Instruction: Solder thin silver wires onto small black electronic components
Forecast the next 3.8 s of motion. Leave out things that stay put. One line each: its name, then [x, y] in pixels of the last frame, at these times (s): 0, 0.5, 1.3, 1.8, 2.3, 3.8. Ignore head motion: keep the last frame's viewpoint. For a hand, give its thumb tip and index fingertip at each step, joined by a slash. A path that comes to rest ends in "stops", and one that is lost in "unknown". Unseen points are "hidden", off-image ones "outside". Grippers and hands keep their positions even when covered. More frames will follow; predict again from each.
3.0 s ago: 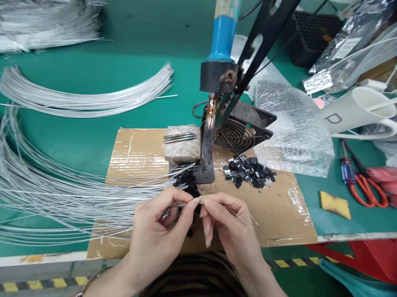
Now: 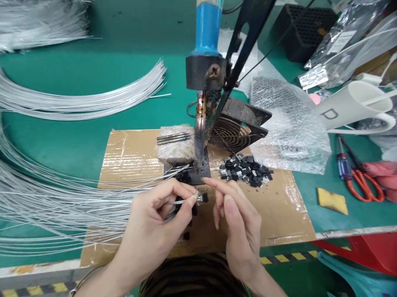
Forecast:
thin solder wire: [241, 223] [244, 223] [238, 211] [239, 210] [238, 210] [235, 212]
pair of thin silver wires: [124, 205] [122, 190] [119, 181] [118, 181] [117, 182] [116, 183]
small black electronic component: [203, 198] [198, 183] [198, 174] stops
left hand: [194, 199]/[195, 206] [190, 184]/[192, 191] [188, 175]/[193, 179] [189, 174]/[193, 178] [188, 175]/[192, 179] [191, 176]/[193, 182]
right hand: [226, 196]/[206, 182] [225, 191]/[225, 208] [213, 185]/[218, 198] [215, 185]/[220, 198] [215, 184]/[220, 197] [214, 184]/[217, 199]

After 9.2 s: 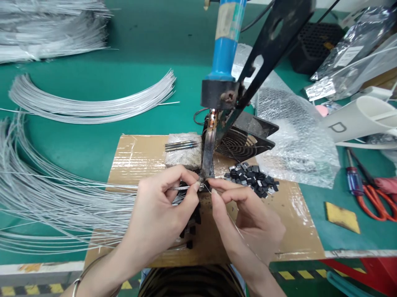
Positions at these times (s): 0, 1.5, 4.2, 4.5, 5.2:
thin solder wire: [236, 228] [243, 225] hidden hidden [223, 255]
pair of thin silver wires: [124, 186] [109, 204] hidden hidden hidden
small black electronic component: [205, 185] [190, 191] hidden hidden hidden
pair of thin silver wires: hidden hidden hidden [110, 111] [55, 237]
left hand: [196, 184]/[198, 193] [177, 206]/[188, 205] unknown
right hand: [213, 198]/[217, 207] [243, 193]/[248, 203] unknown

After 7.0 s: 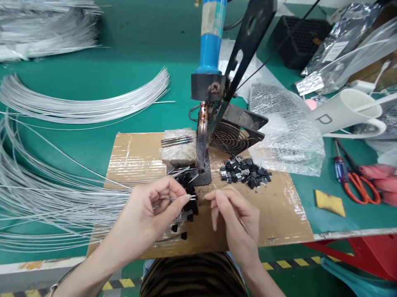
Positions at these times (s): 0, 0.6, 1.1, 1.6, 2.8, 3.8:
thin solder wire: [241, 222] [229, 217] [229, 214] [230, 213] [231, 216] [235, 213]
right hand: [218, 193]/[204, 201] [199, 200]/[194, 199] [201, 199]/[196, 202] [203, 197]/[197, 200] [200, 198]/[195, 198] [203, 198]/[200, 203]

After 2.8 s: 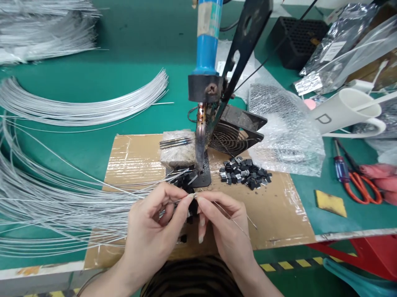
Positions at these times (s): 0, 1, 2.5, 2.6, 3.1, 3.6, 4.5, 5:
thin solder wire: [231, 218] [234, 216] [250, 231] [252, 232] [253, 213] [245, 226] [242, 221] [239, 220]
small black electronic component: hidden hidden [226, 180] [225, 182] [221, 190] [202, 203] stops
left hand: [187, 198]/[186, 205] [188, 201]/[189, 210] [185, 197]/[187, 202] [185, 197]/[186, 203] [187, 199]/[188, 205] [187, 202]/[189, 206] [194, 204]/[198, 213] [195, 202]/[197, 211]
right hand: [199, 200]/[194, 200] [203, 200]/[199, 205] [228, 185]/[226, 187] [227, 187]/[225, 186] [223, 193]/[220, 188] [206, 204]/[197, 198] [206, 199]/[199, 194] [207, 198]/[197, 195]

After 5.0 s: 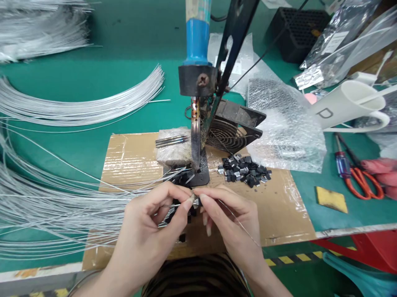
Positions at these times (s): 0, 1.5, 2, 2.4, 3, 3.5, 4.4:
thin solder wire: [238, 220] [233, 211] [233, 211] [234, 212] [233, 214] stops
pair of thin silver wires: [118, 190] [119, 179] stops
small black electronic component: [197, 201] [196, 174] stops
left hand: [192, 202]/[195, 211] [186, 177]/[189, 182] stops
right hand: [205, 198]/[194, 195] [209, 186]/[215, 197] [211, 186]/[215, 197] [210, 185]/[214, 196] [209, 186]/[213, 198] stops

